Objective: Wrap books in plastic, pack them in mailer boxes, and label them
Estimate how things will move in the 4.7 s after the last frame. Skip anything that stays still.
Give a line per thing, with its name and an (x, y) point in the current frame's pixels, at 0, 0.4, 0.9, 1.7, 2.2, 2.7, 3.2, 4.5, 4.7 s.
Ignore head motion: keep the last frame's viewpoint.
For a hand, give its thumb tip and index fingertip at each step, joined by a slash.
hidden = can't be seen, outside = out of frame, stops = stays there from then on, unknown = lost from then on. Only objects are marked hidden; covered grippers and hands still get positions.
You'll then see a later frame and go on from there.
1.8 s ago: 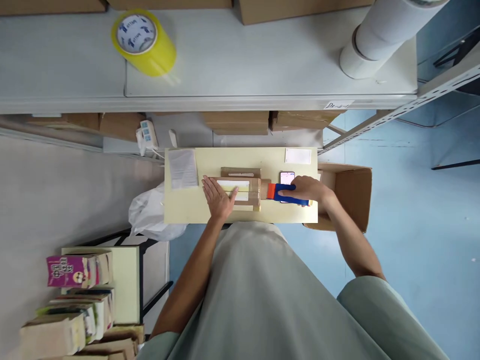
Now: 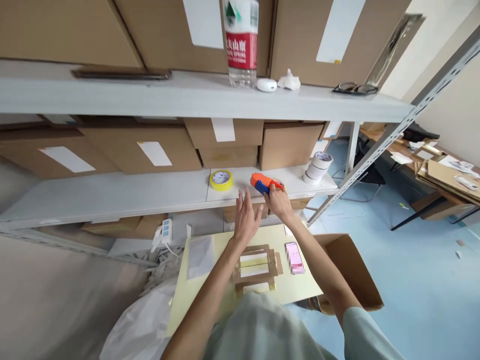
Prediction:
orange and blue tape dispenser: (264, 184) (254, 185) (258, 185) stops
small cardboard mailer box: (255, 268) (255, 268) (255, 260) (253, 249) (248, 259) (245, 247) (250, 257) stops
left hand: (261, 207)/(247, 188) (243, 219)/(230, 205) (248, 265)/(239, 265) (232, 269)/(234, 267) (227, 282)/(229, 275) (228, 257)/(222, 251) (238, 266)/(221, 264) (207, 258)/(190, 261) (208, 255)/(192, 260)
right hand: (266, 194)/(270, 188) (261, 192)/(262, 185) (262, 265)/(278, 254) (277, 253)/(275, 255) (268, 267)/(271, 266) (266, 244)/(269, 241) (270, 256)/(271, 264) (279, 254)/(283, 254) (279, 260)/(283, 260)

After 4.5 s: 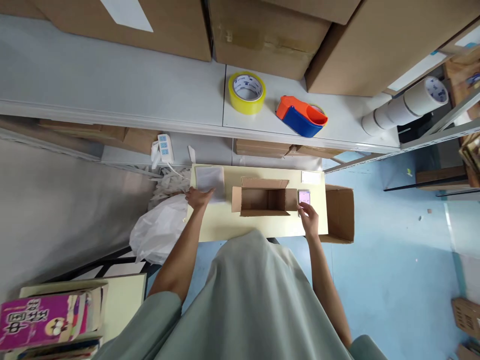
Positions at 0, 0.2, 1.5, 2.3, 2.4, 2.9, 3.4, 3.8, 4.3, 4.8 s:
plastic-wrapped white book: (210, 183) (208, 183) (282, 190) (280, 206) (278, 207) (270, 204) (270, 204) (270, 204) hidden hidden
left hand: (215, 189)/(196, 188) (215, 186)/(198, 187) (251, 191)/(248, 184) (256, 207)/(261, 203) (256, 208)/(260, 203) (247, 212)/(223, 194) (254, 214)/(242, 192) (246, 199)/(238, 176) (245, 205)/(247, 202) (245, 205)/(244, 202)
right hand: (298, 205)/(299, 204) (299, 212)/(300, 210) (293, 205)/(291, 201) (295, 209)/(289, 202) (295, 209)/(289, 203) (293, 208)/(293, 199) (276, 214)/(275, 202) (279, 199)/(283, 183) (282, 205)/(282, 198) (281, 204)/(283, 202)

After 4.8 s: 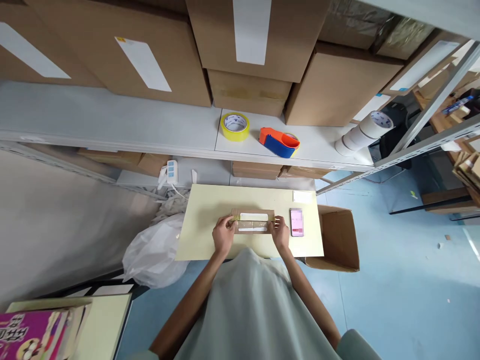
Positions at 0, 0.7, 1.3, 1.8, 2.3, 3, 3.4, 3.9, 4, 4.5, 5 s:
orange and blue tape dispenser: (280, 143) (280, 143) (280, 143) (275, 141) (272, 141) (254, 208) (244, 223) (249, 239) (256, 244) (256, 224) (248, 219)
left hand: (234, 220)/(234, 217) (236, 218)/(232, 218) (236, 217)/(233, 218) (246, 163)/(246, 163) (228, 177)/(233, 177) (187, 223)/(194, 211) (186, 233)/(194, 233) (208, 235)/(217, 238) (212, 234)/(220, 238) (226, 221)/(229, 225) (235, 221)/(238, 221)
right hand: (269, 221)/(273, 219) (267, 220)/(271, 218) (275, 219)/(273, 217) (278, 145)/(284, 138) (270, 151)/(279, 143) (244, 224)/(248, 214) (237, 239)/(235, 227) (236, 248)/(249, 238) (245, 250)/(259, 243) (242, 227)/(258, 226) (232, 222)/(250, 221)

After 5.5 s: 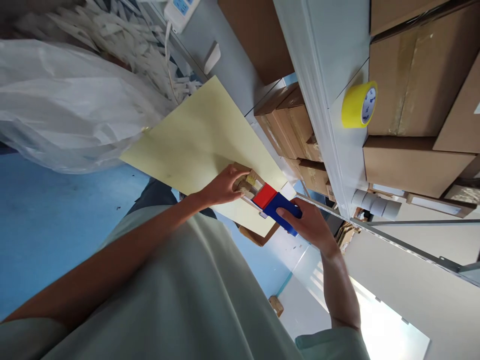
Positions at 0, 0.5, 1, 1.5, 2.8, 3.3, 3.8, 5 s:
orange and blue tape dispenser: (276, 206) (277, 208) (278, 213) (271, 206) (275, 213) (277, 208) (278, 202) (246, 223)
small cardboard mailer box: (247, 184) (243, 183) (250, 191) (252, 193) (257, 196) (256, 194) (257, 195) (240, 180)
left hand: (240, 190)/(248, 172) (242, 187)/(251, 177) (238, 191)/(248, 175) (243, 190)/(249, 172) (259, 187)/(243, 167) (257, 186)/(241, 166) (248, 179)/(238, 187) (254, 195)/(260, 184)
right hand: (276, 209)/(286, 214) (278, 210)/(285, 216) (277, 213)/(281, 216) (271, 206)/(270, 203) (275, 215)/(276, 215) unknown

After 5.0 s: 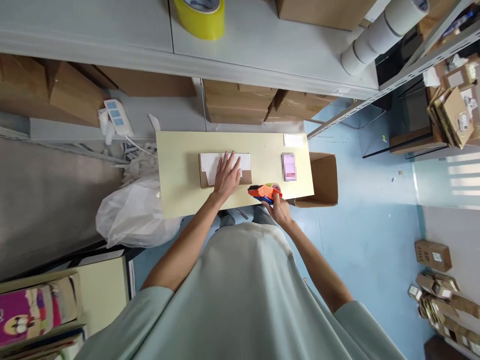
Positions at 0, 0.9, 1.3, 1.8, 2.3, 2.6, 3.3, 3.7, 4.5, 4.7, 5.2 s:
orange and blue tape dispenser: (265, 194) (268, 188) (267, 187) (264, 183) (262, 184) (266, 180) (265, 180) (258, 191) (271, 169) (268, 166) (252, 183)
small cardboard mailer box: (223, 169) (227, 172) (227, 173) (226, 172) (225, 172) (226, 171) (229, 172) (233, 173) (234, 173) (236, 172) (228, 174)
left hand: (240, 169)/(241, 157) (250, 166)/(244, 154) (249, 166)/(244, 153) (249, 167)/(246, 153) (248, 166)/(245, 153) (248, 165)/(245, 153) (250, 167)/(248, 154) (252, 175)/(256, 167) (252, 174)/(253, 168) (252, 175)/(255, 169) (233, 158)/(227, 149)
right hand: (262, 200)/(268, 194) (269, 196)/(268, 188) (267, 195)/(267, 188) (264, 191)/(265, 181) (263, 191)/(264, 181) (266, 188)/(268, 178) (265, 187)/(267, 179) (259, 198)/(258, 191) (272, 174)/(270, 169) (272, 169)/(268, 165) (260, 185)/(250, 183)

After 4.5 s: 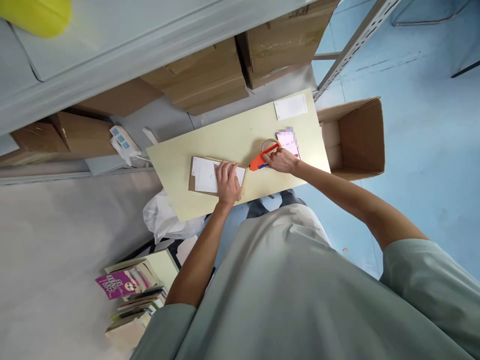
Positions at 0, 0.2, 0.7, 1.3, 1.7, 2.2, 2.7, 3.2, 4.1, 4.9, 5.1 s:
orange and blue tape dispenser: (265, 157) (259, 153) (245, 179) (247, 171) (250, 151) (255, 161) (257, 182) (272, 165) (253, 138) outside outside
small cardboard mailer box: (215, 177) (216, 176) (209, 179) (211, 177) (211, 177) (211, 178) (220, 169) (221, 172) (222, 172) (203, 203) (203, 203)
left hand: (235, 174)/(239, 164) (235, 175)/(240, 165) (208, 161)/(202, 149) (227, 169)/(227, 156) (228, 168)/(228, 156) (217, 155)/(215, 150) (245, 174)/(248, 165) (248, 172)/(249, 163) (252, 174)/(253, 165) outside outside
right hand: (266, 163)/(264, 156) (264, 158)/(261, 151) (252, 180)/(243, 179) (253, 175)/(247, 172) (254, 154)/(250, 150) (262, 164)/(253, 161) (261, 186)/(257, 187) (280, 167)/(271, 165) (258, 146)/(255, 147) outside outside

